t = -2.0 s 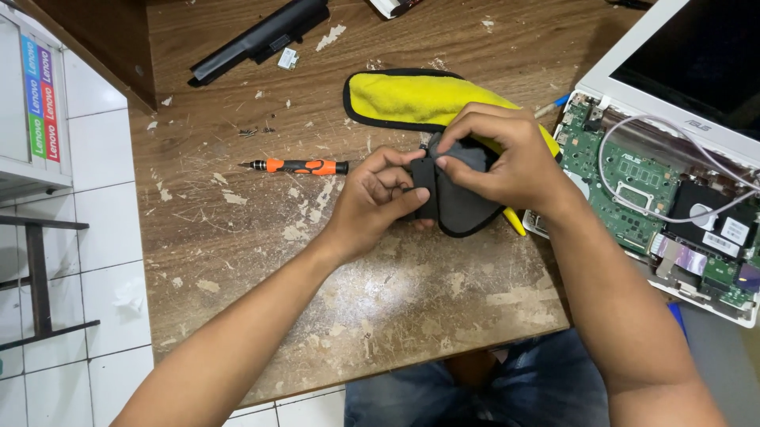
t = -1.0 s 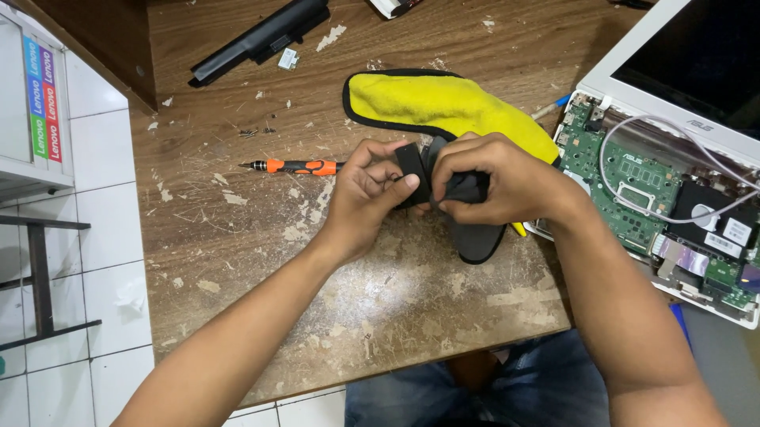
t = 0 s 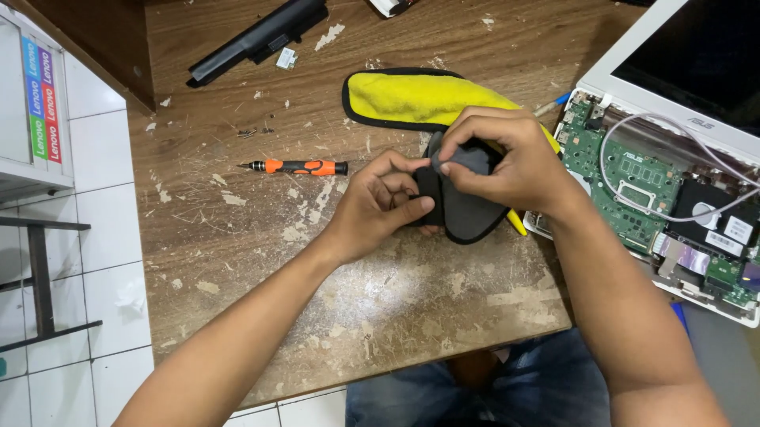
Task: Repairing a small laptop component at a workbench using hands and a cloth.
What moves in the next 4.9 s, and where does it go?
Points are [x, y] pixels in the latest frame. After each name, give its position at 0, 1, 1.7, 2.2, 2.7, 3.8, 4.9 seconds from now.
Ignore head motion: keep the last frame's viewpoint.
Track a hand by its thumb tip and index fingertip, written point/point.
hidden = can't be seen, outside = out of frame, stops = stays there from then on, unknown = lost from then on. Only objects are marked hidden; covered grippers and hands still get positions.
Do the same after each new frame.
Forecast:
small black laptop speaker module with wire: [429, 190] [415, 175] [430, 187] [413, 173] [434, 194] [412, 184] [419, 191]
left hand: [435, 203]/[429, 170] [417, 182]/[411, 146] [434, 200]/[430, 163] [423, 181]/[416, 145] [431, 204]/[439, 167] [426, 194]/[427, 173] [438, 212]/[429, 161]
right hand: [439, 171]/[442, 165] [439, 198]/[436, 193] [442, 164]/[443, 158] [438, 203]/[434, 199] [449, 157]/[454, 148] [456, 189]/[453, 185] [454, 172]/[453, 169]

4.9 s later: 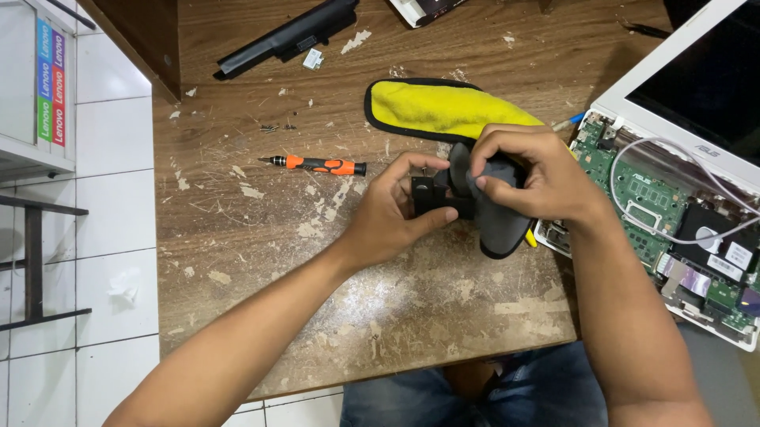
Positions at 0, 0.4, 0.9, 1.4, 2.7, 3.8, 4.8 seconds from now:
left hand: [455, 218]/[449, 168] [456, 217]/[444, 163] [459, 222]/[443, 176] [456, 212]/[434, 171] [439, 197]/[444, 189] [437, 201]/[444, 180] [440, 191]/[446, 168]
right hand: [472, 180]/[472, 178] [464, 195]/[459, 196] [458, 204]/[464, 182] [476, 206]/[479, 185] [462, 181]/[472, 160] [446, 178]/[451, 172] [442, 180]/[445, 179]

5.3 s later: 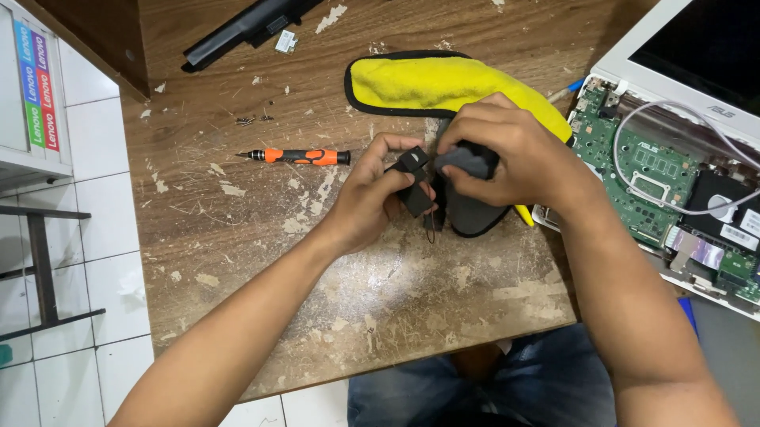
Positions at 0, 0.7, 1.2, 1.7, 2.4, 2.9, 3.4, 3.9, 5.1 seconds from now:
small black laptop speaker module with wire: [411, 179] [415, 187] [413, 188] [412, 191] [407, 190] [405, 182] [409, 171] [411, 165] [434, 170]
left hand: [410, 174]/[419, 144] [409, 175]/[418, 154] [400, 168]/[409, 162] [400, 165]/[408, 159] [393, 163]/[408, 161] [394, 164]/[408, 159] [396, 156]/[403, 142] [420, 174]/[413, 147] [433, 185]/[427, 128]
right hand: [443, 169]/[446, 154] [441, 178]/[430, 173] [432, 177]/[438, 178] [424, 181]/[439, 189] [420, 177]/[433, 191] [426, 165]/[439, 177] [446, 178]/[446, 148] [447, 146]/[446, 131] [444, 174]/[449, 154]

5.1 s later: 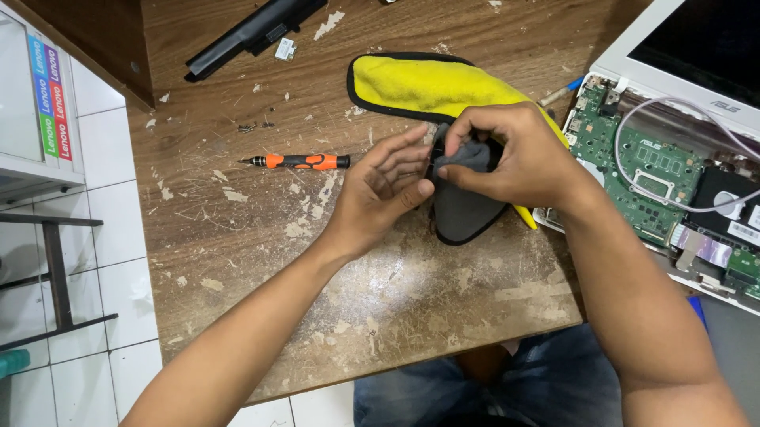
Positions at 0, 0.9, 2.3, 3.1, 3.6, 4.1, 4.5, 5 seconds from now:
left hand: [431, 186]/[424, 131] [441, 201]/[428, 138] [425, 186]/[424, 141] [420, 175]/[426, 166] [424, 168]/[433, 158] [428, 174]/[432, 152] [427, 172]/[432, 147] [429, 177]/[431, 140]
right hand: [442, 175]/[446, 156] [438, 180]/[440, 164] [436, 175]/[438, 166] [429, 177]/[434, 174] [428, 177]/[436, 174] [424, 177]/[436, 177] [424, 173]/[439, 174] [421, 175]/[442, 171]

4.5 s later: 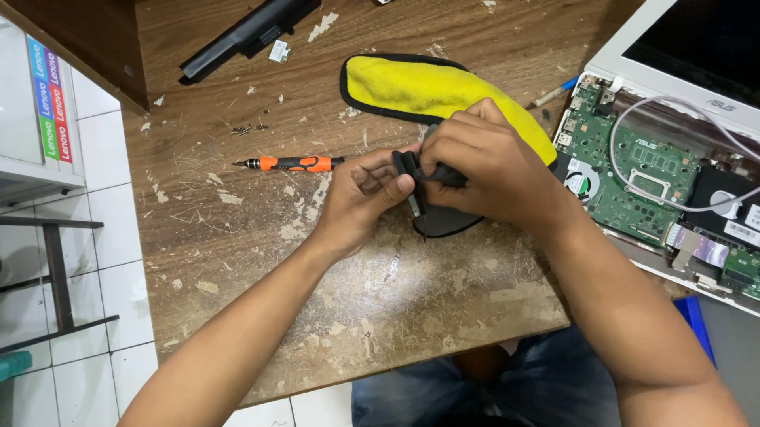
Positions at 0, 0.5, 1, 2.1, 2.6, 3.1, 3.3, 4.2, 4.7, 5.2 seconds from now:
small black laptop speaker module with wire: [410, 179] [410, 179] [416, 183] [411, 177] [412, 173] [422, 181] [419, 179] [426, 189] stops
left hand: [418, 175]/[424, 150] [420, 180]/[423, 142] [425, 191]/[422, 144] [416, 177]/[419, 142] [423, 186]/[411, 133] [437, 206]/[422, 144] [437, 206]/[421, 144] [439, 220]/[428, 159] [440, 223]/[423, 140] [441, 222]/[428, 160]
right hand: [416, 176]/[430, 176] [413, 177]/[433, 174] [410, 179]/[431, 183] [423, 167]/[440, 168] [434, 156]/[450, 150] [427, 182]/[433, 170] [424, 179]/[430, 168] [430, 168]/[433, 157] [445, 148]/[451, 136] [435, 156]/[437, 149]

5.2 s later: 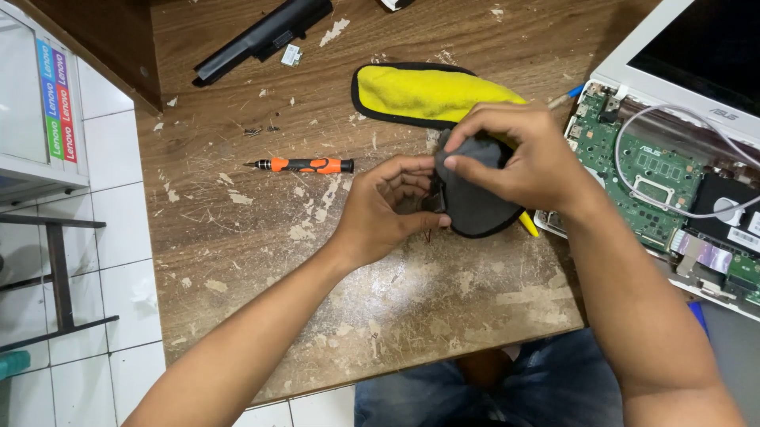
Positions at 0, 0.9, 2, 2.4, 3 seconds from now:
yellow and gray microfiber cloth: [458, 100] [456, 122] [452, 112] [448, 112] [452, 107]
small black laptop speaker module with wire: [436, 193] [436, 188] [415, 169] [414, 169] [418, 175]
left hand: [449, 225]/[437, 164] [448, 218]/[437, 159] [423, 173]/[429, 144] [413, 167]/[418, 138] [418, 176]/[425, 152]
right hand: [445, 159]/[447, 153] [450, 208]/[447, 202] [456, 137]/[454, 130] [447, 146]/[446, 141] [448, 137]/[451, 127]

